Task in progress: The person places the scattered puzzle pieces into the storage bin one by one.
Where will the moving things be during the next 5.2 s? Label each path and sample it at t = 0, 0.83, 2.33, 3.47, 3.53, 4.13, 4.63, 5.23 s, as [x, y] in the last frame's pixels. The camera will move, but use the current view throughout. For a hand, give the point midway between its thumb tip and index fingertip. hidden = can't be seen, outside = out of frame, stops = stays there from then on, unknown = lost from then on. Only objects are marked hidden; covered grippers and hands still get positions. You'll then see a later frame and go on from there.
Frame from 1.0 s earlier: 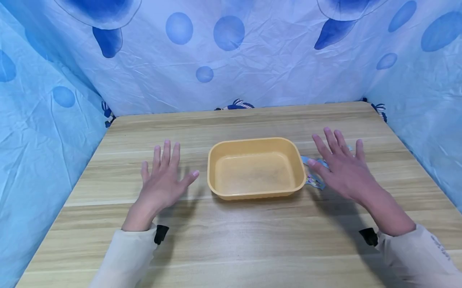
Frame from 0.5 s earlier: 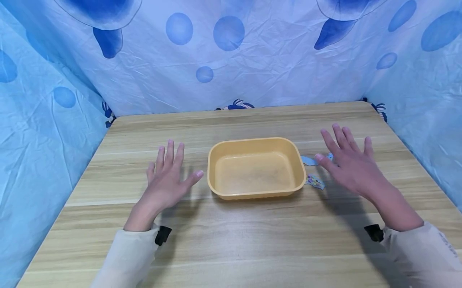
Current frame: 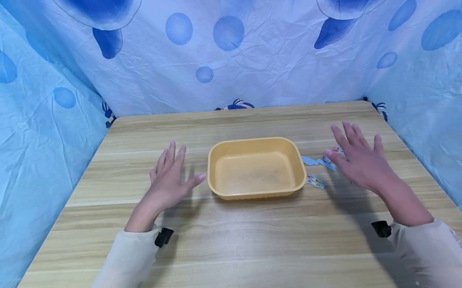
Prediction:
left hand: [189, 160] [198, 167] [207, 175] [210, 181] stops
right hand: [329, 138] [347, 132] [358, 131] [357, 132] stops

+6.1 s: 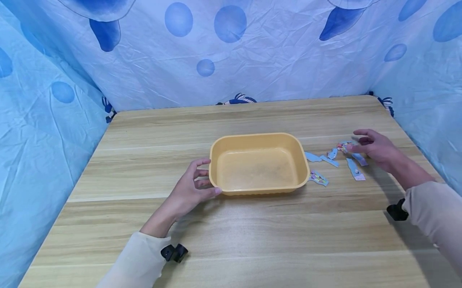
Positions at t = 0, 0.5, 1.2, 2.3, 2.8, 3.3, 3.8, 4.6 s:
multicolored puzzle piece: [345, 146] [345, 146] [348, 145] [345, 140] [341, 133] [338, 127] [331, 124] [312, 121]
right hand: [350, 138] [346, 143] [347, 144] [343, 137] [339, 133] [337, 127] [332, 125] [310, 122]

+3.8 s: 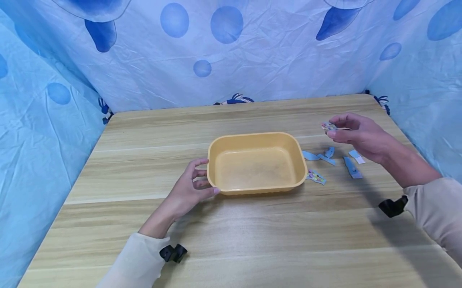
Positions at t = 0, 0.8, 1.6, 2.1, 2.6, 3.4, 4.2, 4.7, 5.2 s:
multicolored puzzle piece: [329, 127] [310, 125] [296, 129] [285, 129] [270, 130] [248, 137] [235, 147] [231, 154] [229, 160]
right hand: [329, 128] [309, 126] [294, 129] [283, 129] [267, 130] [245, 138] [232, 148] [228, 155] [224, 162]

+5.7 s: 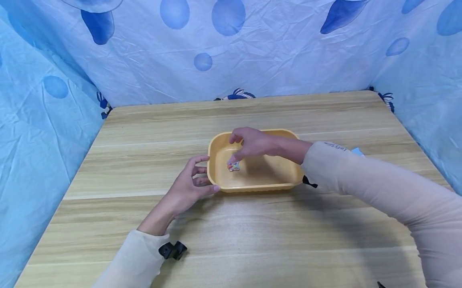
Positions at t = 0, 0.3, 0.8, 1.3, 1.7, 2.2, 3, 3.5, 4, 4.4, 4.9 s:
right hand: [227, 153] [230, 152] [241, 143] [262, 133] [281, 127] [295, 121] [315, 118] [336, 126] [347, 130] [355, 132] [361, 142]

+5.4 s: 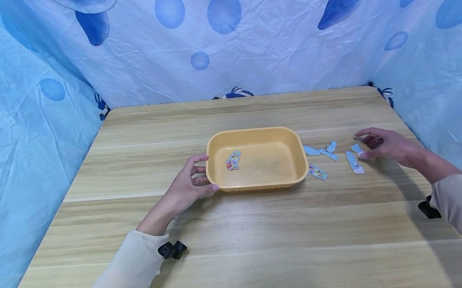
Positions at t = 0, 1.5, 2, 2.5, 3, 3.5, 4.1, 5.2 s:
short light blue puzzle piece: [358, 150] [359, 151] [360, 152] [360, 150] [360, 145] [351, 138] [344, 128] [325, 120]
right hand: [356, 146] [356, 151] [357, 153] [357, 151] [358, 145] [349, 137] [343, 128] [323, 119]

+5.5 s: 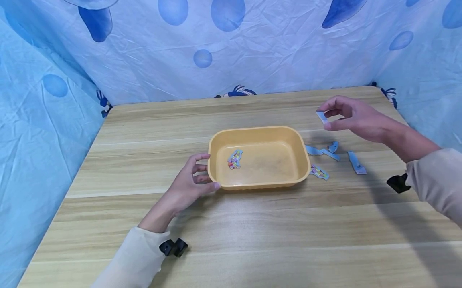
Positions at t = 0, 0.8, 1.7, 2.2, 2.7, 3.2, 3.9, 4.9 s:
short light blue puzzle piece: [322, 118] [304, 117] [279, 125] [267, 135] [260, 138] [254, 145] [251, 161] [251, 161]
right hand: [320, 117] [301, 118] [277, 125] [265, 136] [256, 138] [250, 147] [248, 149] [260, 138]

